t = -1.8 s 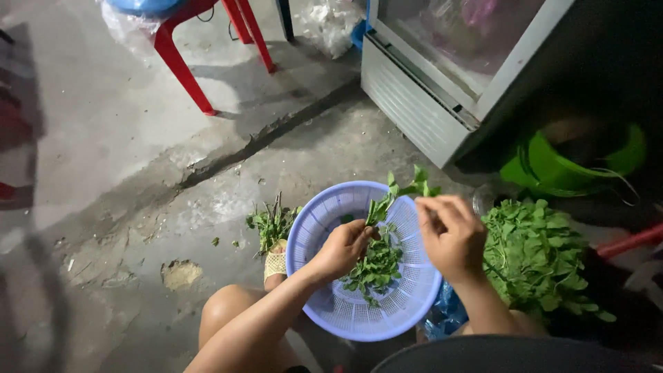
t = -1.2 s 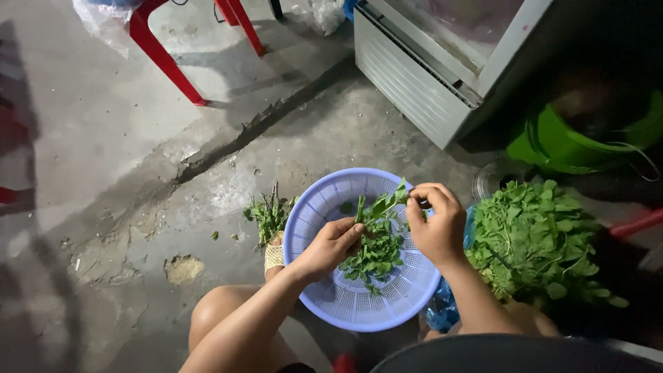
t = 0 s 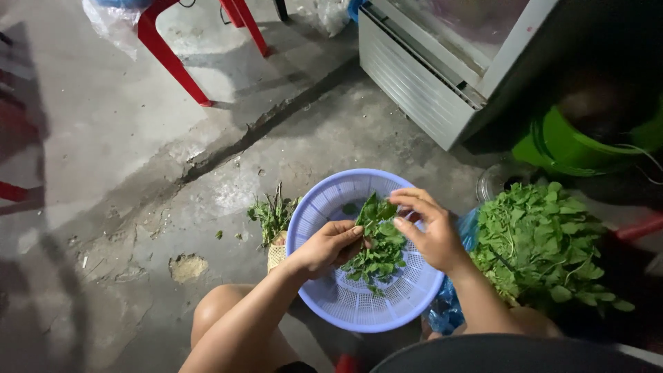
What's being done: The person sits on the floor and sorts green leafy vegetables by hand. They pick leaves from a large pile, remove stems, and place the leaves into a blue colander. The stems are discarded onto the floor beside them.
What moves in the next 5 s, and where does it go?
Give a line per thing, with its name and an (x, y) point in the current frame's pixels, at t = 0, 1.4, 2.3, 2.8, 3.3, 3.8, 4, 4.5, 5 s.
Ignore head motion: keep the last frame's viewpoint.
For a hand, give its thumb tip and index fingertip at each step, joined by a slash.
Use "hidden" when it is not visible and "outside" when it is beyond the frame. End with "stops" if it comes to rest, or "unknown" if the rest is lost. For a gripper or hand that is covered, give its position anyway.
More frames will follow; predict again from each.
leafy green sprigs: (371, 219) (367, 220) (371, 228) (269, 188) hidden hidden hidden hidden hidden
small bunch of leafy greens: hidden hidden hidden hidden hidden hidden hidden (617, 270) (566, 270)
left hand: (360, 227)/(366, 245) (370, 230)/(373, 248) (370, 234)/(363, 250) (279, 192)/(274, 178) (304, 212)/(301, 198) (320, 222)/(315, 208) (323, 221)/(317, 207) (330, 225)/(329, 209) (440, 260)/(449, 239)
right hand: (395, 221)/(390, 202) (419, 194)/(411, 195) (377, 225)/(379, 226) (404, 215)/(407, 207) (650, 277)/(634, 282) (555, 289)/(547, 295) (545, 277)/(553, 292) (560, 280)/(561, 287) (512, 267)/(514, 289)

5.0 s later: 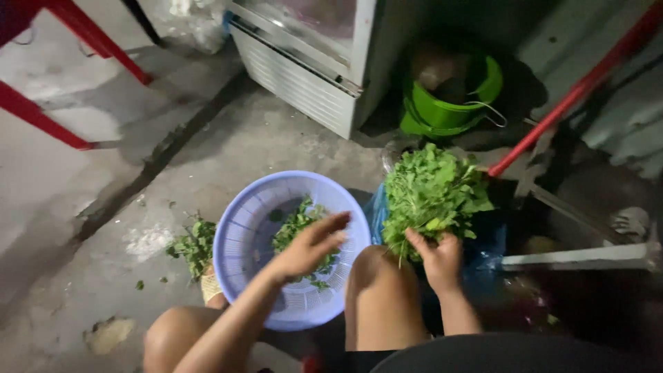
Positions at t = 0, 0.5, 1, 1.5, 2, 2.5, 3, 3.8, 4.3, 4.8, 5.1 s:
small bunch of leafy greens: (440, 212) (326, 207) (313, 212) (298, 233) (290, 234) (258, 221) (224, 216) (197, 207) (188, 206) (240, 220) (249, 223)
left hand: (344, 236)/(350, 216) (338, 233)/(335, 250) (321, 234)/(315, 249) (307, 256)/(298, 273) (294, 256)/(285, 270) (259, 243)/(263, 244) (228, 241)/(230, 249) (206, 221)/(209, 233) (189, 231)/(194, 227) (235, 246)/(234, 243) (244, 254)/(247, 251)
right hand: (403, 223)/(410, 241) (341, 256)/(357, 271) (309, 288)/(314, 263) (337, 199)/(323, 203) (311, 211)/(313, 211) (330, 177)/(329, 179) (336, 251)/(335, 251) (340, 236)/(345, 243) (201, 252)/(200, 253) (260, 208)/(254, 204) (263, 214)/(249, 211)

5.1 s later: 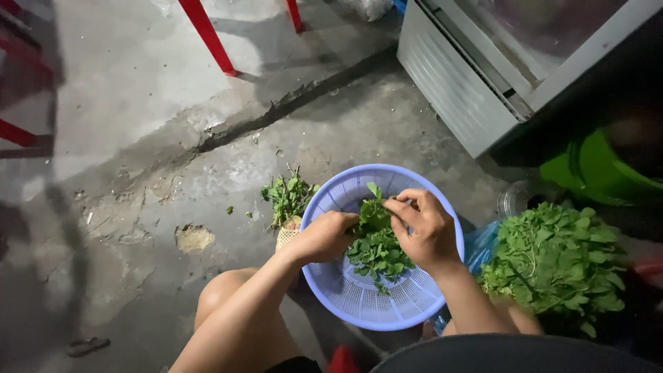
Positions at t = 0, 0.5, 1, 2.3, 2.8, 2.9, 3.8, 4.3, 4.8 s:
small bunch of leafy greens: (373, 212) (377, 211) (379, 219) (362, 202) (302, 189) (302, 189) hidden hidden hidden
left hand: (352, 238)/(355, 235) (370, 236)/(367, 239) (370, 240)/(364, 250) (355, 226)/(357, 224) (290, 184)/(279, 167) (290, 182)/(279, 166) (343, 209)/(349, 196) (350, 217)/(356, 206) (352, 221)/(356, 210)
right hand: (395, 213)/(386, 205) (398, 212)/(394, 209) (430, 207)/(431, 189) (444, 221)/(440, 212) (443, 220)/(444, 220) (449, 223)/(449, 221) (582, 331)/(583, 331) (532, 289)/(535, 301) (589, 336)/(578, 327)

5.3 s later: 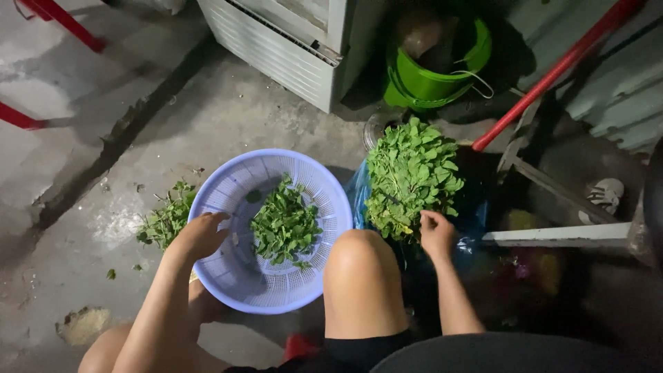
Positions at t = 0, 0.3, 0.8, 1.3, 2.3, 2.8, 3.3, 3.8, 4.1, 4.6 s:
thin leafy green sprig: hidden hidden hidden hidden hidden (406, 189) (412, 183) (386, 185) (279, 194) (244, 193)
left hand: (226, 229)/(227, 216) (228, 228)/(230, 214) (229, 228)/(231, 215) (230, 228)/(230, 215) (231, 229)/(233, 216) (232, 229)/(233, 216) (237, 229)/(238, 216) (288, 220)/(296, 215) (281, 209)/(291, 212) (243, 205)/(249, 220)
right hand: (424, 217)/(421, 215) (391, 208)/(411, 206) (398, 209)/(410, 212) (444, 200)/(456, 206) (402, 216)/(415, 210) (408, 210)/(413, 213) (448, 197)/(447, 204) (416, 202)/(417, 205) (284, 255)/(291, 246) (262, 178)/(259, 179)

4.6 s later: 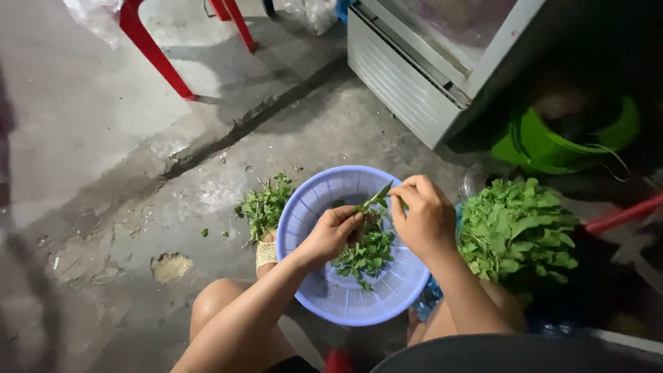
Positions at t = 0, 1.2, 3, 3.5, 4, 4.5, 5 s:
thin leafy green sprig: (373, 202) (350, 206) hidden hidden hidden hidden hidden
short leafy green sprig: hidden hidden hidden hidden (572, 225) (458, 203) (379, 190)
left hand: (365, 212)/(366, 227) (345, 208)/(350, 213) (328, 196)/(320, 191) (328, 201)/(321, 194) (331, 199)/(327, 189) (403, 226)/(416, 219) (371, 206)/(372, 221)

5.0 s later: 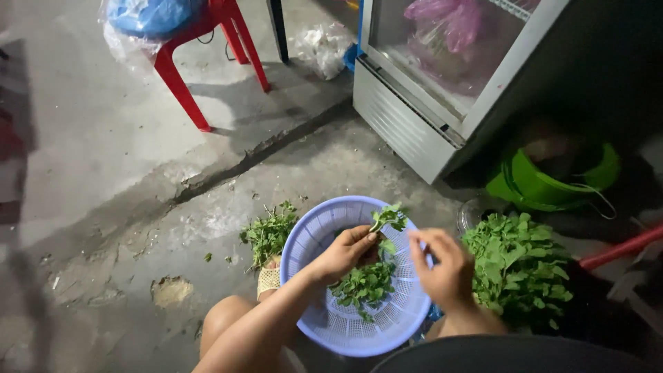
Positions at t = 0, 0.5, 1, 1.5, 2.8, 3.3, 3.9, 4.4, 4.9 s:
short leafy green sprig: (385, 221) (379, 236) (377, 233) (378, 235) (354, 225) hidden hidden hidden hidden
long-leaved green sprig: hidden hidden hidden hidden hidden hidden (506, 265) (528, 270) (545, 264)
left hand: (378, 235)/(378, 250) (377, 247)/(371, 263) (374, 237)/(370, 254) (378, 238)/(378, 253) (355, 233)/(356, 237) (289, 226)/(282, 212) (326, 246)/(323, 234) (329, 247)/(329, 234) (337, 246)/(340, 235)
right hand: (411, 245)/(408, 243) (387, 234)/(383, 233) (388, 232)/(383, 232) (406, 229)/(401, 229) (390, 225)/(390, 223) (477, 225)/(475, 219) (496, 294)/(500, 296) (518, 295)/(524, 295) (530, 282)/(537, 281)

